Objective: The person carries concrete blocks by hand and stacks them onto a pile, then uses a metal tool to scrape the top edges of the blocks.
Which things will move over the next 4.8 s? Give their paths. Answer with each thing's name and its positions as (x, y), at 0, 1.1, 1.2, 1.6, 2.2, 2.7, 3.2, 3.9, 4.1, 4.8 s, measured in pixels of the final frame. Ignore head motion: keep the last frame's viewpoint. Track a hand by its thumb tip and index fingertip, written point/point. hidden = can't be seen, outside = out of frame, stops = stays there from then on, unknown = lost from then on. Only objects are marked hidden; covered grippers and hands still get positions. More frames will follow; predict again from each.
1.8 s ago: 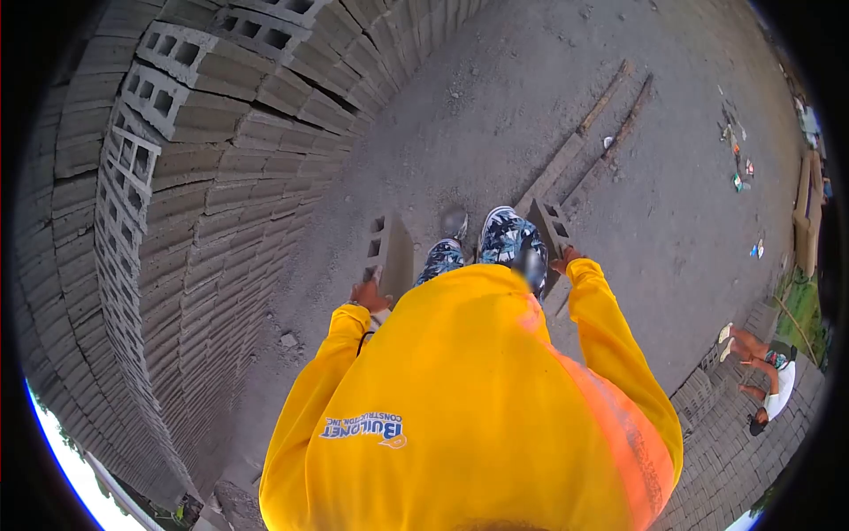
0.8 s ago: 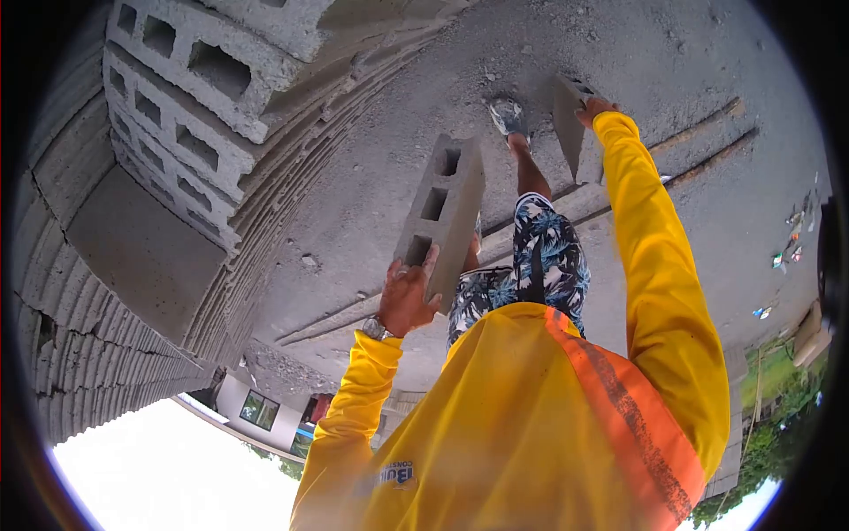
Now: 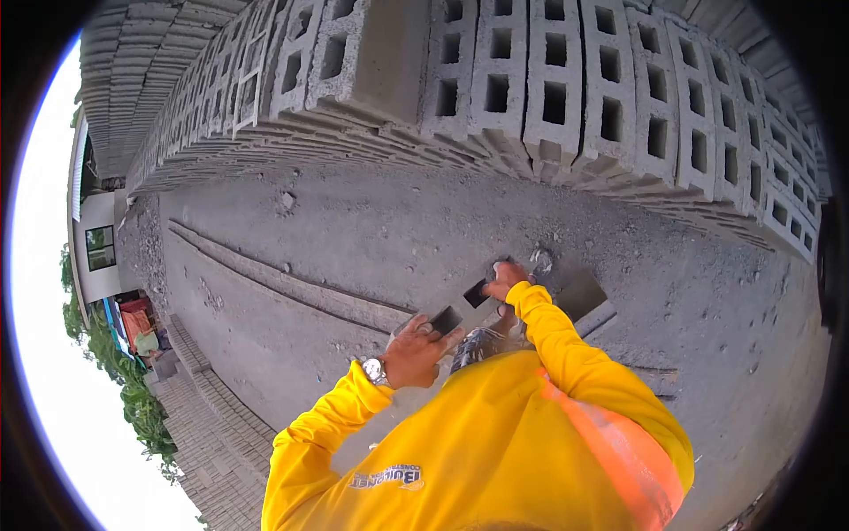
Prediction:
gray three-hole concrete block: (455, 313) outside stops
rough gray three-hole concrete block: (581, 303) (581, 303) (581, 303) (581, 303) (581, 303) (581, 303) (581, 303) (603, 290) (607, 295) (567, 315)
left hand: (432, 363)/(461, 330) (401, 84)/(395, 23) (410, 67)/(405, 11) (414, 56)/(406, 7) (355, 217)/(347, 203) (466, 310)/(462, 307) (600, 324)/(595, 310) (612, 319)/(612, 302) (603, 330)/(612, 309) (555, 381)/(579, 348)
right hand: (487, 288)/(499, 277) outside outside outside (566, 201)/(573, 199) (579, 386)/(579, 387) (601, 434)/(598, 434) (678, 390)/(673, 392) (665, 349)/(664, 347) (622, 292)/(626, 287)

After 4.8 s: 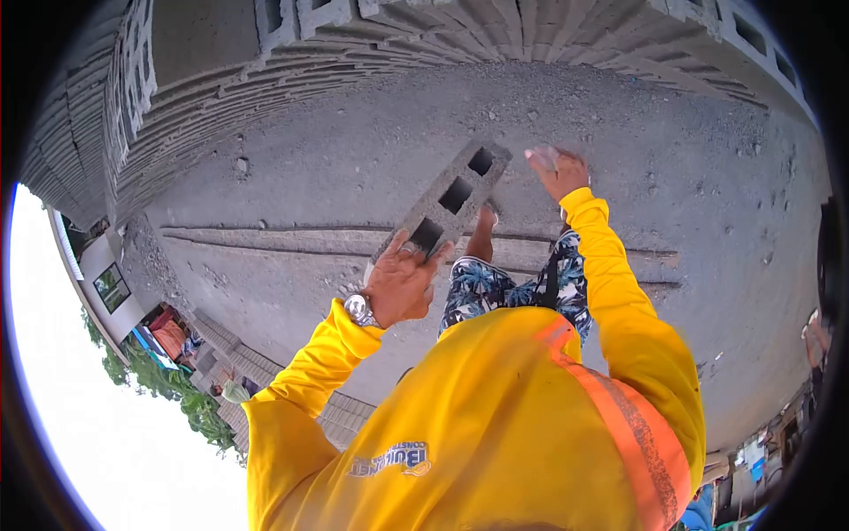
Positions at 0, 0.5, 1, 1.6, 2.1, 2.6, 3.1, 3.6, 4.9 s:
rough gray three-hole concrete block: (448, 203) (356, 287) (184, 223) outside outside stops
left hand: (425, 289)/(448, 244) (330, 355)/(334, 316) (219, 364)/(177, 331) (147, 43)/(126, 12) (158, 31)/(138, 2) (149, 211)/(142, 205) (414, 340)/(425, 343) (323, 269)/(327, 265) (320, 206)/(325, 204)
right hand: (530, 161)/(546, 155) (362, 257)/(373, 239) (149, 205)/(153, 175) unknown

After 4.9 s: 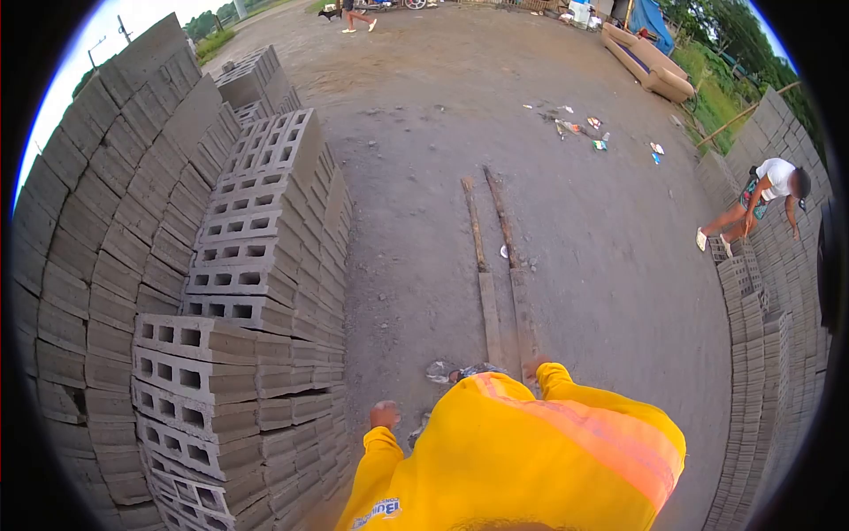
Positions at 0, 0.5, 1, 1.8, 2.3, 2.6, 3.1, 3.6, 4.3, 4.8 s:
left hand: (391, 404)/(394, 405) (373, 401)/(376, 403) (381, 397)/(386, 399) (343, 256)/(371, 233) (375, 431)/(378, 439) (453, 521)/(461, 521) outside outside outside unknown
right hand: (523, 373)/(525, 371) (506, 340)/(505, 339) (473, 290)/(479, 292) (419, 261)/(422, 274) (368, 320)/(361, 349) (328, 381)/(336, 396) (374, 505)/(378, 496) outside outside unknown

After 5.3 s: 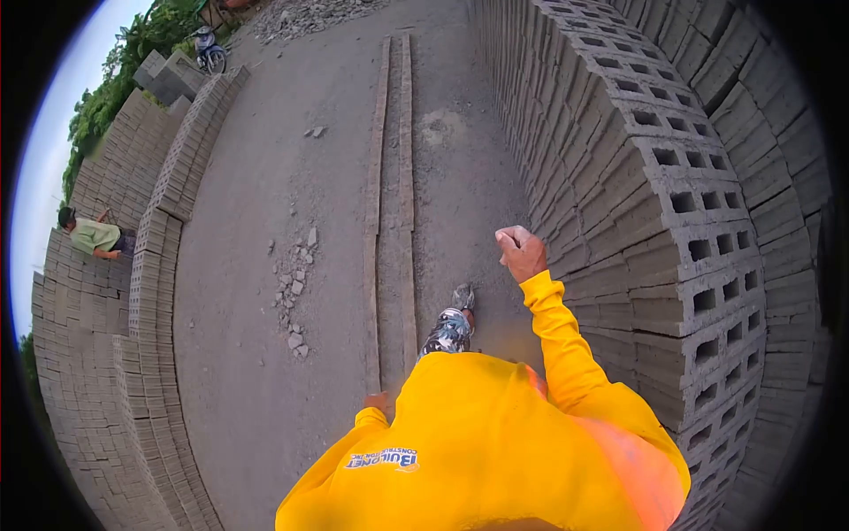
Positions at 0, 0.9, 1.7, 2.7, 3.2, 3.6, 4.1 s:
left hand: (388, 391)/(381, 390) (382, 90)/(382, 96) outside outside outside outside outside
right hand: (504, 235)/(503, 236) outside outside outside outside outside outside

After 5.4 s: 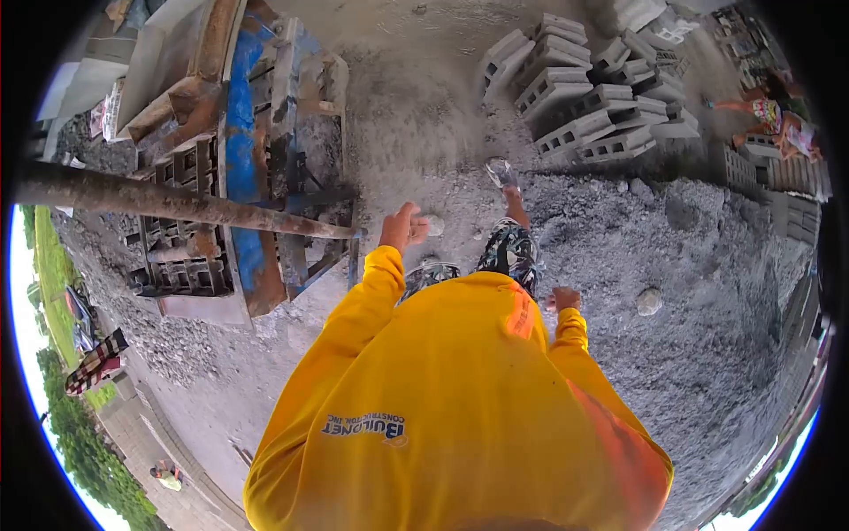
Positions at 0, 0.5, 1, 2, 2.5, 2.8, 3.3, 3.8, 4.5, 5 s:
gray hollow concrete block: (504, 60) (504, 60) (504, 60) (425, 278) (501, 337) (513, 387) (468, 411) (376, 442) (269, 469) (237, 461)
gray hollow concrete block: (574, 135) (574, 135) (574, 135) (567, 136) (500, 148) (403, 244) (295, 386) (244, 425) (187, 420) (173, 427)
left hand: (410, 204)/(418, 212) (477, 60)/(480, 76) (491, 53)/(483, 58) (451, 294)/(428, 277) (522, 353)/(495, 350) (524, 405)/(502, 404) (471, 432)/(466, 433) (385, 466)/(389, 463) (258, 483)/(263, 482) (227, 471)/(231, 469)
right hand: (554, 287)/(548, 291) (595, 159)/(593, 164) (604, 201)/(606, 206) (574, 144)/(562, 137) (539, 153)/(504, 153) (443, 240)/(400, 250) (292, 404)/(280, 399) (239, 441)/(233, 434) (186, 434)/(184, 426) (170, 438)/(169, 432)

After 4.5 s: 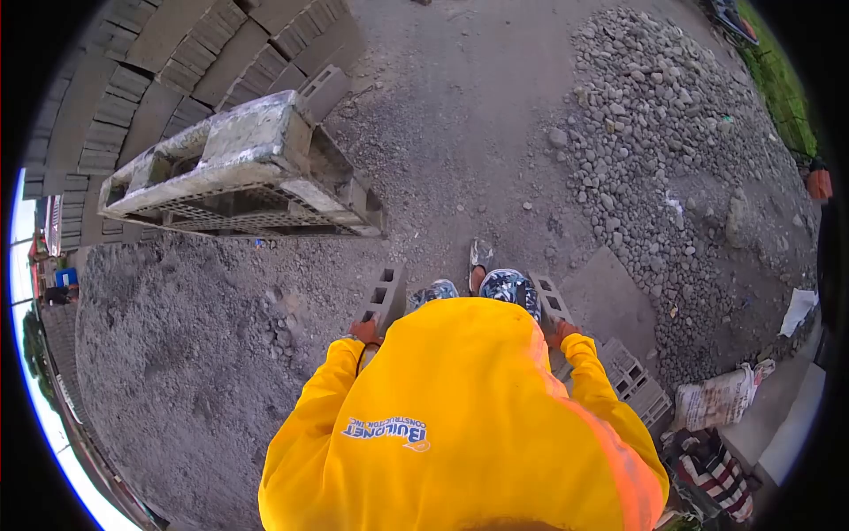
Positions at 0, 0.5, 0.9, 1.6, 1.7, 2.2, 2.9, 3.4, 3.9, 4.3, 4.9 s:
gray hollow concrete block: (382, 300) (430, 109) outside outside outside outside outside outside outside outside outside
gray hollow concrete block: (552, 308) (573, 132) (556, 13) outside outside outside outside outside outside outside outside
left hand: (383, 337)/(376, 313) (434, 146)/(427, 140) (440, 6)/(429, 4) outside outside outside outside outside outside outside outside
right hand: (547, 345)/(556, 319) (583, 160)/(584, 150) (564, 22)/(571, 25) outside outside outside outside outside outside outside outside

